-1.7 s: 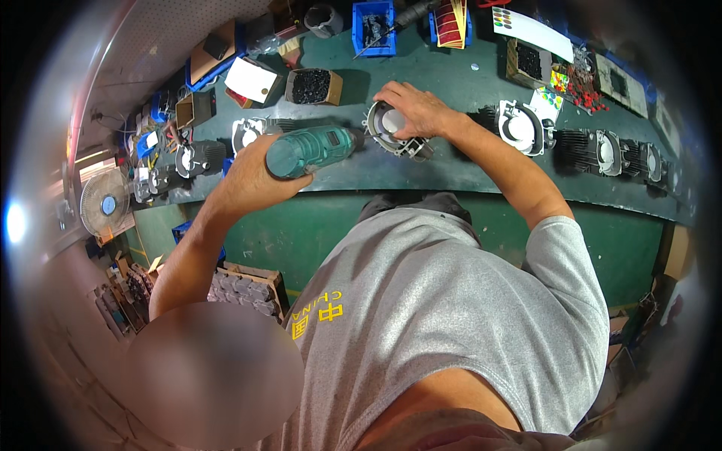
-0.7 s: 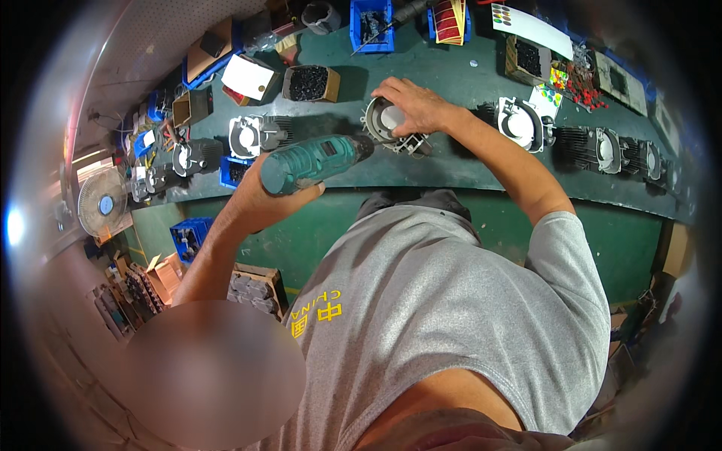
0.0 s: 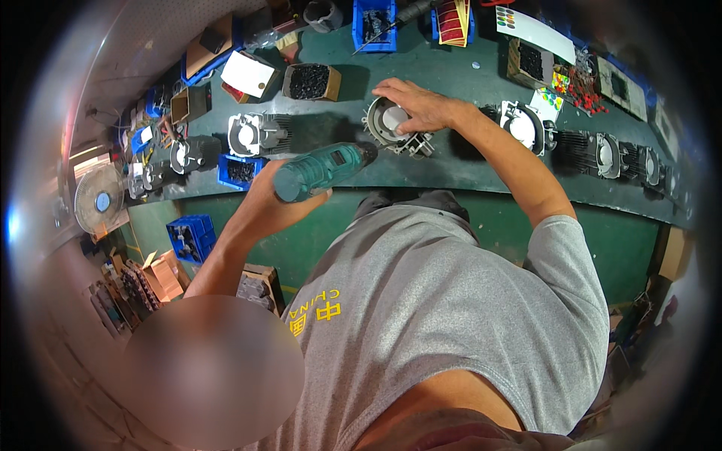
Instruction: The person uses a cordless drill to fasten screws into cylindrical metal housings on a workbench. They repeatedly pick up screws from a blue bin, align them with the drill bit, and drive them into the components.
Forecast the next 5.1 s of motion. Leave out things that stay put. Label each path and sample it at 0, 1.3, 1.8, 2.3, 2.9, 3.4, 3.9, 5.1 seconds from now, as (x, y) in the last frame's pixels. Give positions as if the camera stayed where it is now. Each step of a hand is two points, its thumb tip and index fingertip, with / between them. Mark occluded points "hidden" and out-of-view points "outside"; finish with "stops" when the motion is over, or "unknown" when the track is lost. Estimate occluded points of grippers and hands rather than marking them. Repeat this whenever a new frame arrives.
teal cordless drill: (322, 170) (339, 167) (357, 166) (355, 155) (355, 156) (356, 166) (329, 175) (292, 200)
finned cylindrical metal housing: (397, 124) (396, 124) (395, 124) (393, 125) (393, 126) (391, 126) (391, 128) (377, 127)
left hand: (323, 194)/(317, 182) (338, 192)/(332, 172) (347, 189)/(338, 169) (361, 185)/(350, 170) (363, 187)/(356, 172) (355, 192)/(346, 174) (345, 202)/(335, 184) (307, 210)/(302, 204)
right hand: (403, 129)/(376, 92) (401, 131)/(375, 92) (404, 130)/(376, 94) (401, 132)/(376, 97) (400, 133)/(376, 98) (398, 133)/(374, 99) (397, 133)/(373, 98) (362, 116)/(357, 103)

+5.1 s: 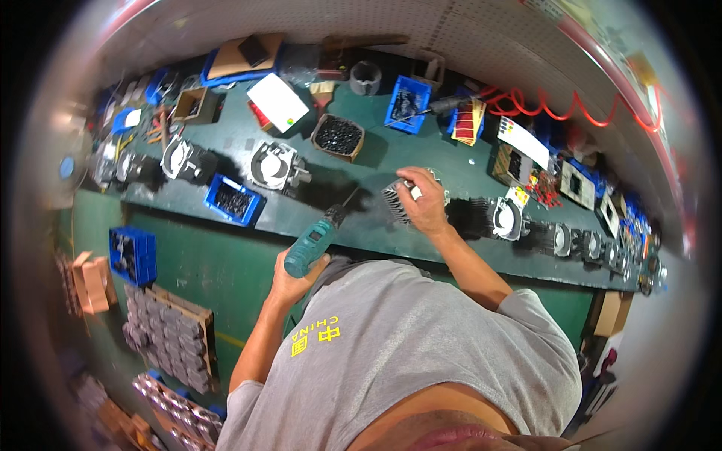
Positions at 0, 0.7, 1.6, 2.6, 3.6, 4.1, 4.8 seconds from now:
teal cordless drill: (311, 246) (318, 202) (344, 248) (213, 340) (161, 293) (155, 293) (185, 282)
finned cylindrical metal housing: (412, 198) (426, 198) (417, 201) (420, 195) stops
left hand: (327, 258)/(319, 252) (329, 222)/(332, 203) (361, 264)/(351, 262) (226, 342)/(224, 339) (170, 290)/(168, 290) (165, 294)/(161, 290) (198, 295)/(196, 281)
right hand: (402, 186)/(402, 174) (447, 224)/(450, 219) (441, 203)/(439, 196) (199, 189)/(198, 181) (214, 106)/(215, 106) (194, 89)/(198, 86) (263, 226)/(274, 218)

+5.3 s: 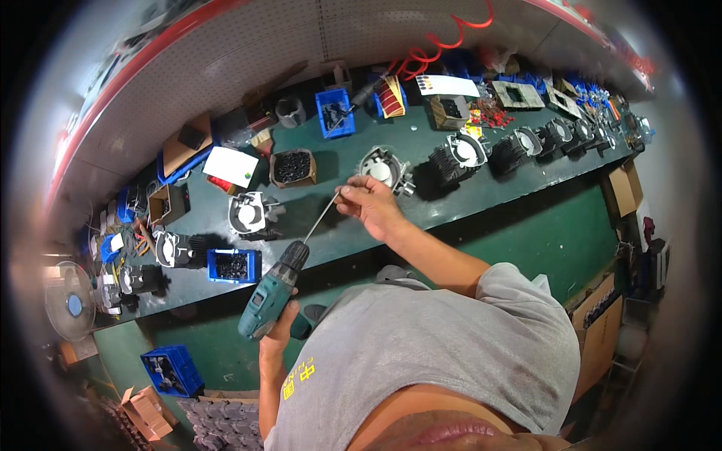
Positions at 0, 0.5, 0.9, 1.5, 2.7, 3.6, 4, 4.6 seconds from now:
teal cordless drill: (272, 298) (315, 234) (351, 208) (415, 170) (340, 424) (306, 372) (307, 363) (318, 344)
blue bin of black screws: (232, 266) (232, 266) (232, 266) (232, 266) (234, 262) (331, 234) stops
small black screw: (341, 189) (422, 165) (466, 147) (470, 87) (271, 328) (293, 242) (303, 230) (319, 217)
left hand: (294, 304)/(289, 290) (341, 250)/(338, 240) (373, 223)/(371, 213) (439, 176)/(428, 166) (356, 408)/(347, 401) (328, 365)/(321, 353) (329, 355)/(322, 343) (342, 337)/(333, 327)
right hand: (346, 190)/(350, 183) (429, 162)/(426, 154) (472, 151)/(464, 142) (469, 134)/(462, 132) (248, 273)/(254, 268) (355, 233)/(357, 230) (345, 237)/(336, 233) (330, 236)/(331, 233)

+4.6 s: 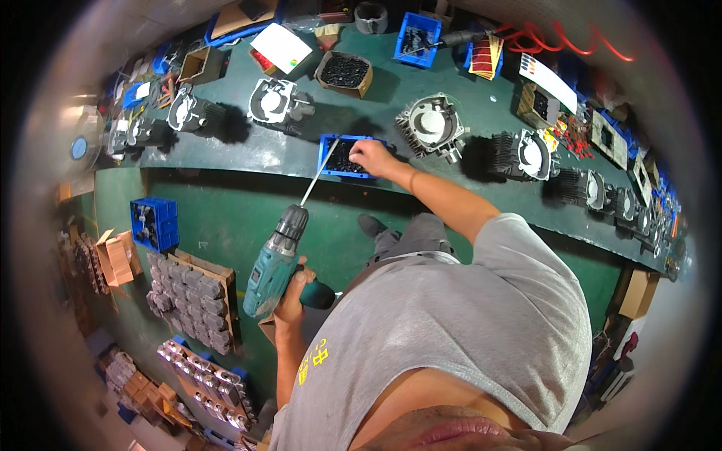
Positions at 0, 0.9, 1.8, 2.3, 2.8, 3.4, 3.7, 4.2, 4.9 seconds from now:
teal cordless drill: (275, 268) (291, 259) (284, 271) (293, 268) (290, 269) (288, 275) (288, 274) (291, 272) (292, 267)
small black screw: (340, 136) (380, 133) (389, 153) (387, 156) (391, 155) (393, 157) (400, 160) (402, 157) (404, 152)
left hand: (301, 273)/(299, 257) (320, 267)/(315, 251) (311, 281)/(305, 269) (322, 281)/(315, 269) (318, 282)/(311, 269) (313, 285)/(312, 275) (315, 286)/(311, 274) (316, 283)/(316, 275) (318, 277)/(318, 270)
right hand: (350, 158)/(353, 155) (388, 127)/(383, 120) (396, 147)/(390, 140) (401, 144)/(396, 137) (400, 145)/(395, 138) (403, 150)/(398, 143) (409, 154)/(404, 148) (408, 147)/(407, 150) (410, 144)/(405, 147)

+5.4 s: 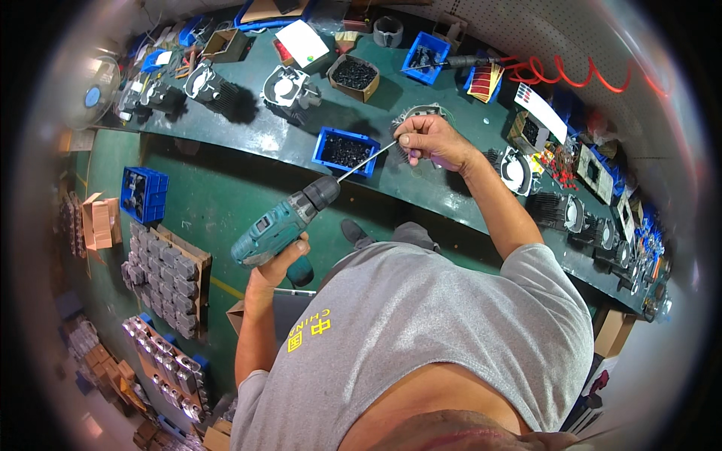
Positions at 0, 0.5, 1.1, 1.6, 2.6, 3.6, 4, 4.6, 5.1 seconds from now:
teal cordless drill: (279, 229) (281, 226) (289, 220) (286, 220) (286, 221) (286, 217) (289, 214) (292, 214) (307, 203)
small black screw: (397, 140) (397, 138) (391, 136) (400, 124) (406, 134) (408, 138) (412, 141) (413, 144) (413, 150)
left hand: (303, 245)/(302, 235) (306, 240)/(305, 228) (313, 234)/(313, 221) (309, 234)/(308, 221) (310, 237)/(308, 223) (309, 235)/(308, 226) (309, 232)/(311, 226) (313, 233)/(312, 225) (326, 225)/(327, 211)
right hand: (402, 138)/(397, 138) (402, 134)/(397, 134) (394, 135)/(386, 129) (417, 116)/(411, 121) (415, 127)/(408, 124) (415, 134)/(409, 131) (419, 137)/(411, 134) (419, 141)/(412, 137) (423, 138)/(406, 129)

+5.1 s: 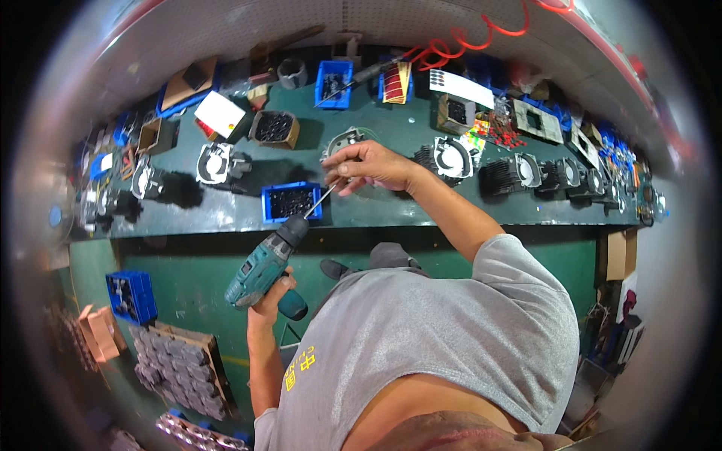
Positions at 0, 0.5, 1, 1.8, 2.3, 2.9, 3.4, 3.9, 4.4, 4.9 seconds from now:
teal cordless drill: (264, 266) (294, 224) (275, 238) (271, 232) (395, 165) (371, 157) (227, 262) (189, 291) (215, 264) (237, 229)
small black screw: (337, 183) (391, 135) (346, 122) (384, 147) (493, 102) (461, 57) (256, 89) (187, 157) (239, 141) (274, 125)
left hand: (287, 280)/(285, 267) (317, 238)/(312, 222) (301, 246)/(293, 229) (294, 250)/(298, 234) (416, 185)/(415, 175) (398, 168)/(395, 158) (253, 262)/(253, 245) (210, 294)/(209, 278) (235, 270)/(238, 256) (256, 229)/(260, 223)
right hand: (340, 170)/(326, 165) (390, 110)/(365, 115) (343, 93)/(317, 112) (395, 130)/(372, 129) (500, 164)/(487, 159) (483, 173)/(474, 170) (385, 188)/(375, 188) (324, 180)/(320, 179) (345, 80)/(341, 79) (345, 88)/(341, 89)

